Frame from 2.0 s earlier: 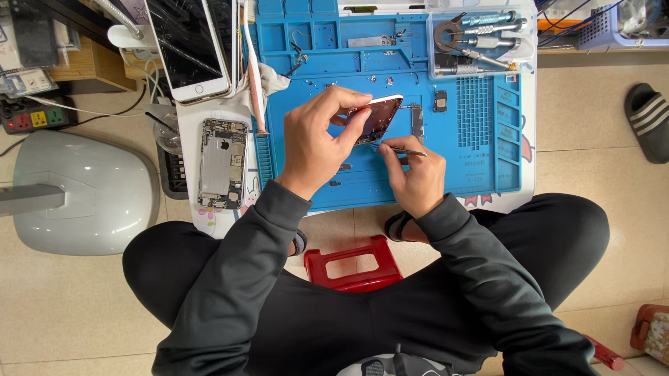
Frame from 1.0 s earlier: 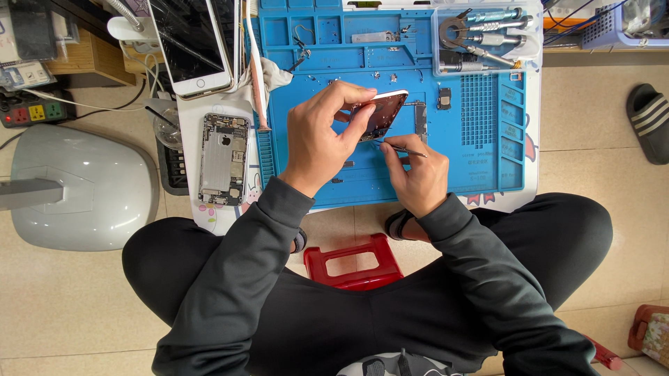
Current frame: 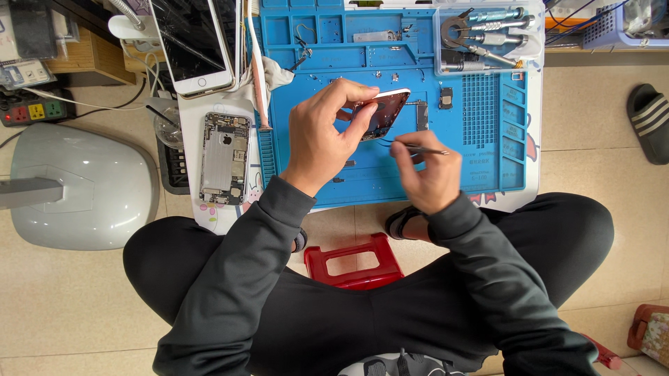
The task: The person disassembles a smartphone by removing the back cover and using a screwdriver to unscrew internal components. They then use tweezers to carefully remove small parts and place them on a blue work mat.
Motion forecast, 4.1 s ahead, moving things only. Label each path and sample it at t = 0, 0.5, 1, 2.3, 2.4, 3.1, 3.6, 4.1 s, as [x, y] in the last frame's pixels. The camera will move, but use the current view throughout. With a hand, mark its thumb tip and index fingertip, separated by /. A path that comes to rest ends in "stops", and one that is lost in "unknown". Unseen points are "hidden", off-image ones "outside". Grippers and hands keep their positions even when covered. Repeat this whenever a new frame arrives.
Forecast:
rose gold phone back housing: [382, 115] [376, 109] [378, 110] [377, 108] [376, 106] stops
metal tweezers: [418, 149] [530, 104] [492, 113] [490, 129] stops
silver precision screwdriver: [488, 40] [488, 40] [488, 40] [551, 35] [541, 49] [405, 118] stops
left hand: [376, 105]/[376, 94] [366, 108]/[369, 81] [366, 125]/[367, 86] [363, 126]/[366, 119] [364, 126]/[365, 119] [362, 124]/[363, 107] stops
right hand: [395, 142]/[396, 142] [528, 103]/[530, 89] [488, 124]/[494, 117] [530, 36]/[535, 26] [511, 54]/[520, 45] [399, 116]/[400, 116] stops

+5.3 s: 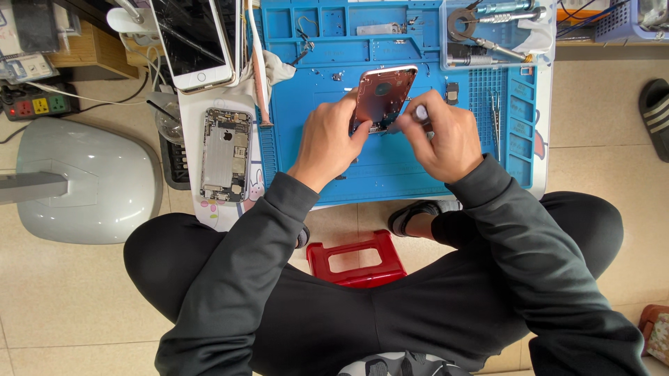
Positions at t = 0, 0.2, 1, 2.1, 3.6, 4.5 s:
silver precision screwdriver: [414, 116] [420, 112] [413, 118] [410, 112] [417, 129] [418, 127]
left hand: [367, 123]/[368, 104] [369, 123]/[372, 104] [380, 137]/[361, 74] [376, 134]/[368, 100] [372, 129]/[370, 108] [368, 127]/[371, 106]
right hand: [404, 112]/[408, 115] [400, 118]/[412, 115] [398, 119]/[391, 111] [398, 115]/[395, 114] [414, 122]/[406, 125] [421, 117]/[409, 122]

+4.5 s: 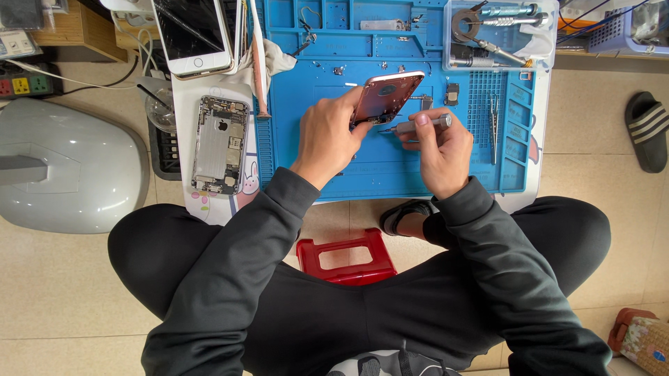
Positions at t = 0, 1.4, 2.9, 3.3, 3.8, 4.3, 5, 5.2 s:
rose gold phone back housing: [386, 98] [377, 81] [387, 100] [387, 100] [388, 100] [388, 100] [385, 97] [382, 95]
silver precision screwdriver: [418, 125] [430, 118] [408, 147] [409, 146] [407, 146] [408, 145] [421, 119] [420, 119]
left hand: [368, 124]/[372, 102] [376, 125]/[350, 49] [372, 128]/[381, 131] stops
right hand: [422, 116]/[409, 120] [442, 103]/[423, 112] [400, 138]/[395, 152] [402, 136]/[395, 149] [400, 138]/[395, 149] [402, 136]/[396, 149] [435, 105]/[412, 115] [433, 106]/[411, 116]

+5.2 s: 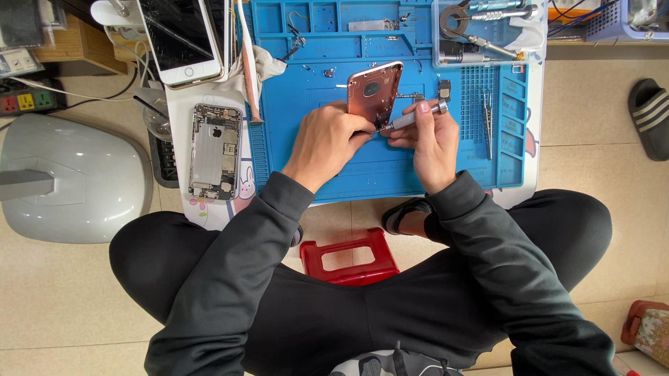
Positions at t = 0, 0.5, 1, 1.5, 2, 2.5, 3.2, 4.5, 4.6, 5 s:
silver precision screwdriver: [412, 118] [414, 118] [428, 120] [425, 128] [419, 130] [423, 122] [422, 124] [422, 122] [423, 122] [415, 116]
left hand: [368, 131]/[376, 130] [369, 129]/[374, 131] [365, 126]/[372, 125] [365, 125]/[372, 126] [365, 124]/[371, 124] [366, 124]/[372, 124] [360, 124]/[371, 129] [366, 125]/[340, 53] [367, 125]/[344, 54] [366, 128]/[357, 82]
right hand: [424, 104]/[403, 115] [428, 103]/[406, 114] [422, 108]/[420, 116] [413, 128]/[408, 128] [407, 130]/[405, 128] [406, 121]/[409, 123] [404, 122]/[407, 122] [402, 125]/[405, 121] [404, 124]/[406, 121] [400, 114]/[401, 114]

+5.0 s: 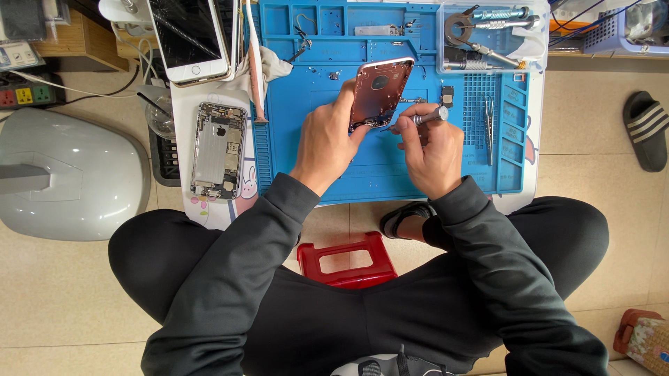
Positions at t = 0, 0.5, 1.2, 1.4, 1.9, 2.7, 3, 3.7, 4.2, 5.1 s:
silver precision screwdriver: [418, 120] [411, 118] [410, 117] [409, 118] [410, 117] [395, 109] [387, 104] [381, 96] [383, 93] [378, 98]
left hand: [369, 131]/[361, 85] [366, 130]/[364, 93] stops
right hand: [404, 117]/[404, 117] [393, 116]/[398, 113] [389, 117]/[394, 111] [388, 117]/[392, 111] [388, 118]/[393, 112] [377, 113]/[405, 97] [378, 110]/[396, 89] [383, 95]/[376, 80] [383, 92]/[381, 80] [374, 95]/[377, 90]

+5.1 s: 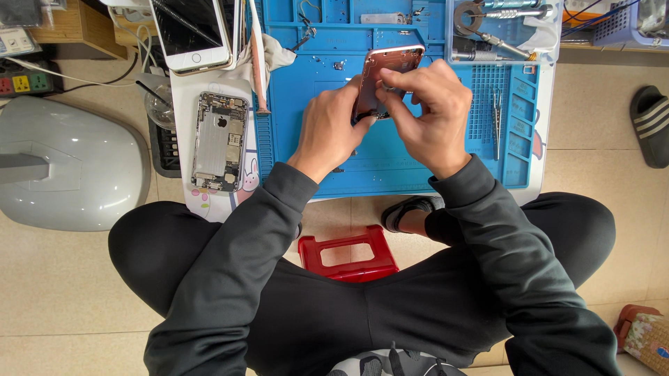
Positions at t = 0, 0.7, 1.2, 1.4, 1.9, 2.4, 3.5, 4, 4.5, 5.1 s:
rose gold phone back housing: [385, 82] [385, 81] [385, 81] [385, 81] [384, 77] [375, 66] [361, 102] [371, 129] [354, 121] [371, 113]
silver precision screwdriver: [386, 89] [392, 85] [387, 86] [391, 88] [414, 74] [454, 125] [450, 134] [460, 138] [447, 139] [457, 132]
left hand: [372, 119]/[369, 86] [376, 114]/[366, 91] [374, 115]/[367, 88] [376, 115]/[370, 79] [374, 114]/[361, 102] [392, 131]/[381, 109] [396, 136]/[386, 112] [406, 149]/[402, 128] [391, 132]/[363, 99] [383, 113]/[353, 76]
right hand: [381, 85]/[385, 80] [385, 78]/[397, 76] [381, 82]/[389, 75] [382, 81]/[396, 84] [406, 75]/[418, 58] [423, 125]/[423, 104] [418, 134]/[413, 137] [422, 138]/[420, 146] [413, 137]/[410, 146] [428, 125]/[421, 141]

